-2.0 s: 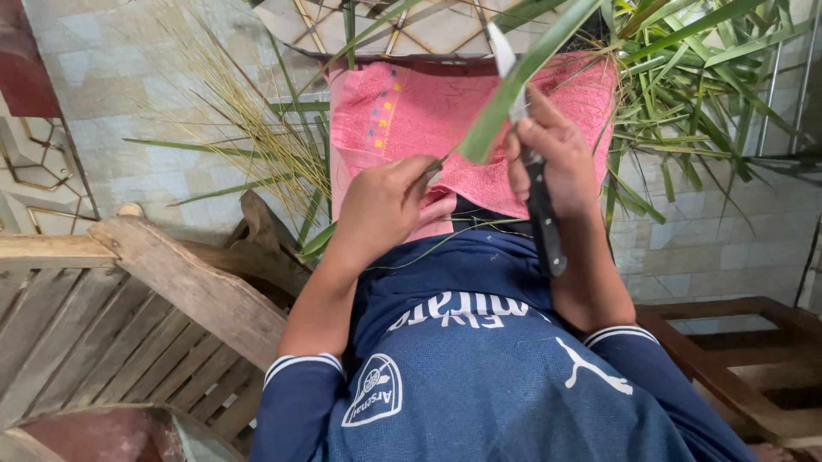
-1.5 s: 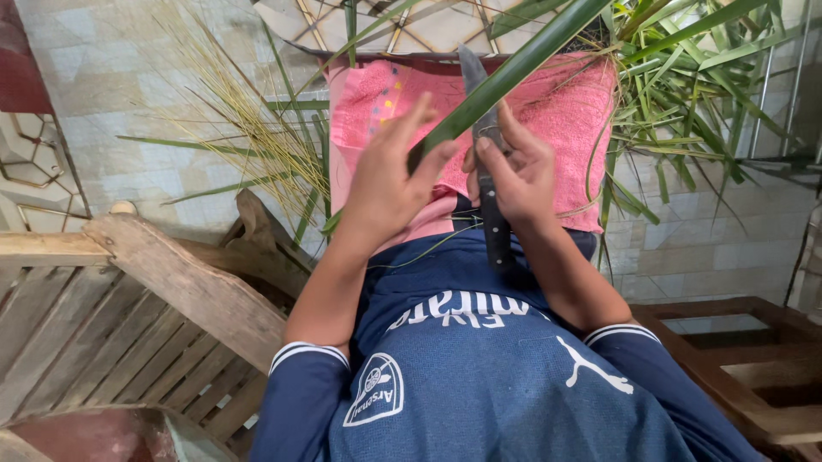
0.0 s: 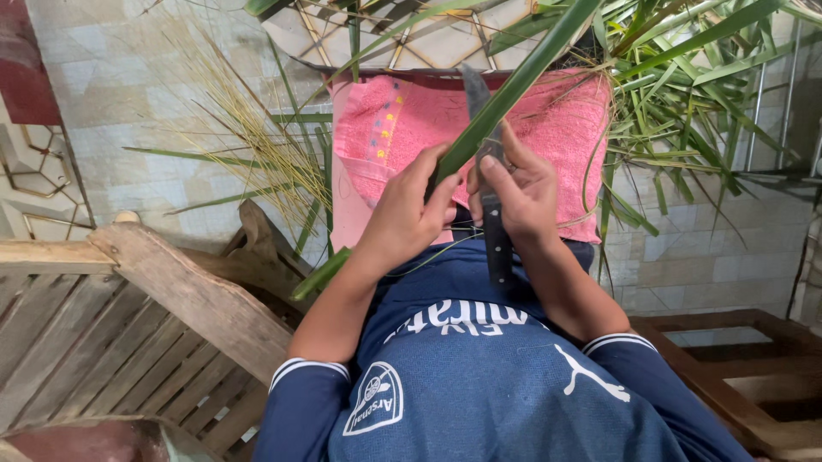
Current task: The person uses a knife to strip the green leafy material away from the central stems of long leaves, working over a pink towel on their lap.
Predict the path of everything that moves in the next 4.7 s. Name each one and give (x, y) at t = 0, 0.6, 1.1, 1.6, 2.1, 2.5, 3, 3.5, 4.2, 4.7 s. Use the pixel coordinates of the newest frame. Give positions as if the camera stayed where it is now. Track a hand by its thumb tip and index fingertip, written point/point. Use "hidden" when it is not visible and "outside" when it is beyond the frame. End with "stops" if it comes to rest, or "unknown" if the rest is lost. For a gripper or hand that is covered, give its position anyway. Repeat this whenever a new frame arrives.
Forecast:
black-handled knife: (489, 173) (515, 166) (533, 160) (506, 179) (512, 173) (551, 156) (564, 155) (534, 170) (590, 146) (679, 139)
long green leaf with central stem: (475, 131) (479, 153) (491, 149) (481, 147) (482, 152) (494, 163) (498, 162) (491, 165) (499, 161) (498, 152)
left hand: (462, 180)/(465, 153) (453, 194)/(457, 193) (456, 188)/(469, 199) (474, 163)/(479, 174) (493, 170)/(488, 148) (469, 188)/(472, 203) (469, 190)/(473, 190) (479, 189)/(468, 196) (439, 210)/(452, 207) (430, 200)/(434, 215)
right hand: (485, 162)/(498, 115) (513, 147)/(523, 98) (533, 140)/(540, 92) (500, 160)/(507, 110) (508, 158)/(517, 112) (552, 137)/(568, 89) (560, 141)/(572, 93) (528, 154)/(530, 108) (590, 125)/(600, 77) (703, 92)/(726, 55)

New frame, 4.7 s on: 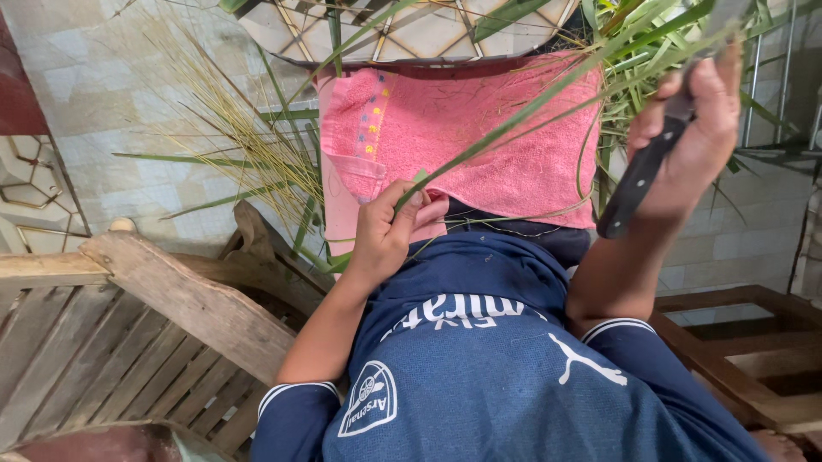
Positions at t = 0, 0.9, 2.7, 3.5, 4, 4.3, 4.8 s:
black-handled knife: (674, 118) (503, 146) (771, 137) (749, 127) (559, 103) (607, 83) (524, 182)
long green leaf with central stem: (488, 141) (464, 153) (290, 116) (351, 164) (476, 139) (479, 127) (457, 120)
left hand: (421, 193)/(426, 209) (449, 171)/(436, 130) (295, 126)/(315, 114) (359, 170)/(362, 166) (467, 164)/(474, 143) (441, 157)/(451, 141) (441, 140)/(459, 142)
right hand: (698, 69)/(720, 29) (474, 139)/(478, 141) outside/(816, 88) outside (526, 94)/(522, 95) (593, 58)/(583, 63) (521, 175)/(510, 99)

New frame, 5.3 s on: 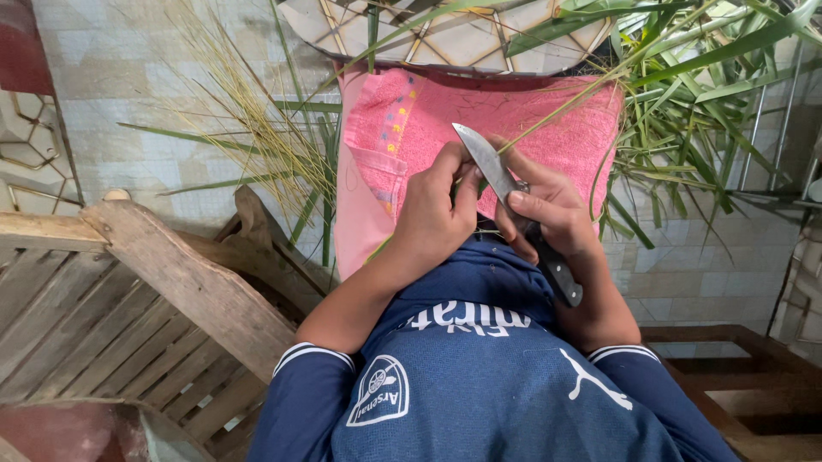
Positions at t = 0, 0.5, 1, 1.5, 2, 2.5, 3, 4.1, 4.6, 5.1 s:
black-handled knife: (516, 208) (525, 204) (554, 188) (548, 193) (527, 202) (529, 200) (533, 195) (539, 190) (516, 207) (529, 202)
long green leaf with central stem: (507, 145) (501, 157) (492, 165) (490, 169) (494, 175) (496, 169) (493, 171) stops
left hand: (475, 168)/(480, 167) (469, 180)/(476, 181) (431, 200)/(439, 198) (416, 207)/(427, 209) (461, 196)/(471, 215) (466, 185)/(483, 187) (456, 195)/(474, 201) (453, 190)/(475, 190) (477, 188)/(493, 185) (473, 200)/(484, 182)
right hand: (512, 200)/(495, 137) (526, 188)/(512, 128) (548, 173)/(543, 108) (545, 181)/(537, 118) (528, 196)/(509, 151) (533, 183)/(498, 145) (534, 183)/(509, 135) (542, 176)/(516, 134) (518, 198)/(496, 167) (527, 191)/(502, 158)

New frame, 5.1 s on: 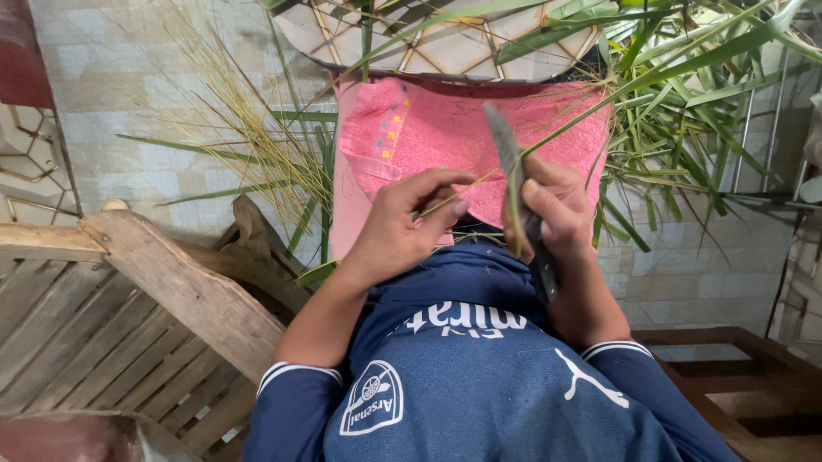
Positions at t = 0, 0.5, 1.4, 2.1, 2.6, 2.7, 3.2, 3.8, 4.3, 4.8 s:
black-handled knife: (523, 203) (533, 196) (504, 209) (512, 204) (568, 174) (580, 169) (601, 159) (573, 187) (664, 149) (756, 145)
long green leaf with central stem: (485, 177) (486, 178) (485, 181) (494, 180) (482, 182) (479, 177) (470, 180) (463, 146) (469, 160) (432, 119)
left hand: (467, 201)/(478, 184) (444, 199)/(460, 198) (472, 195)/(482, 182) (480, 192)/(490, 185) (421, 218)/(432, 219) (406, 217)/(416, 218) (374, 220)/(379, 222) (403, 168)/(413, 165) (409, 189)/(414, 183) (357, 164)/(365, 166)
right hand: (520, 192)/(495, 160) (536, 188)/(515, 149) (513, 197)/(495, 156) (519, 192)/(508, 152) (574, 162)/(577, 105) (584, 157)/(590, 99) (610, 148)/(614, 87) (581, 151)/(585, 99) (719, 87)/(694, 86) outside

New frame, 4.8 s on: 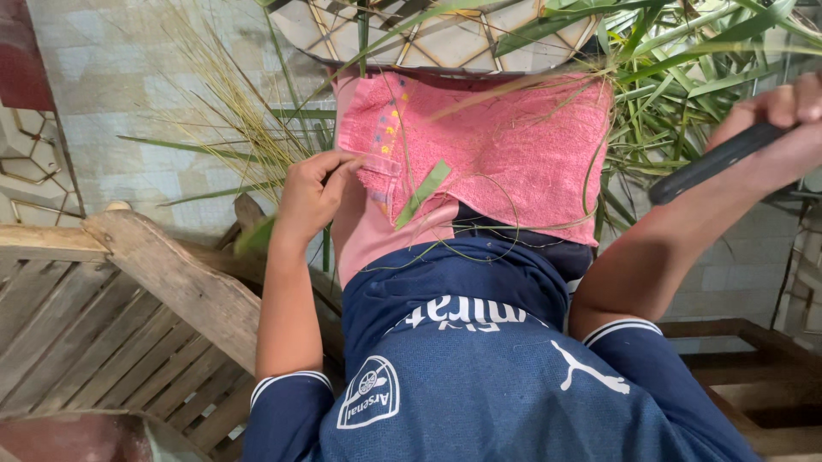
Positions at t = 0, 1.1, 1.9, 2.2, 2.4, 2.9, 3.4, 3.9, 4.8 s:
black-handled knife: (758, 139) (518, 171) (524, 155) (509, 199) (512, 198) (551, 170) (578, 150) (586, 145) (673, 119)
long green leaf with central stem: (430, 118) (445, 122) (498, 135) (486, 123) (492, 127) (511, 164) (500, 186) (494, 185) (495, 176)
left hand: (356, 164)/(365, 166) (366, 71)/(425, 65) (480, 167)/(487, 156) (467, 159)/(471, 164) (479, 165)/(480, 173) (480, 207)/(487, 193) (474, 221)/(492, 211) (476, 215)/(494, 220) (467, 210)/(489, 197)
right hand: outside (484, 197)/(493, 177) (512, 144)/(495, 91) (501, 183)/(473, 116) (502, 185)/(477, 123) (542, 153)/(538, 89) (566, 137)/(558, 76) (579, 126)/(566, 76) (665, 71)/(675, 49)

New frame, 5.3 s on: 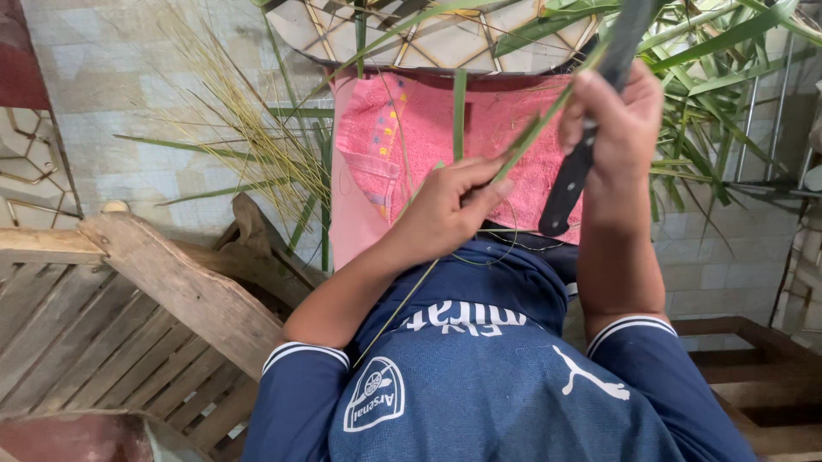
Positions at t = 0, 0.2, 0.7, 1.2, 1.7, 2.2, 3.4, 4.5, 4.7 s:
black-handled knife: (601, 103) (634, 92) (522, 210) (534, 185) (532, 188) (532, 187) (597, 175) (666, 143) (710, 125)
long green leaf with central stem: (507, 167) (512, 161) (500, 139) (504, 156) (502, 160) (498, 164) (485, 159) (482, 184) (434, 152)
left hand: (507, 187)/(524, 160) (487, 188)/(504, 185) (481, 168)/(490, 162) (481, 179)/(495, 174) (470, 195)/(484, 186) (477, 192)/(490, 183) (463, 193)/(479, 186) (446, 229)/(458, 220) (398, 202)/(408, 187)
right hand: (577, 73)/(585, 86) (653, 30)/(631, 28) (516, 196)/(487, 133) (534, 169)/(513, 114) (529, 171)/(499, 124) (524, 177)/(507, 125) (593, 144)/(594, 75) (672, 85)/(645, 89) (740, 75)/(718, 38)

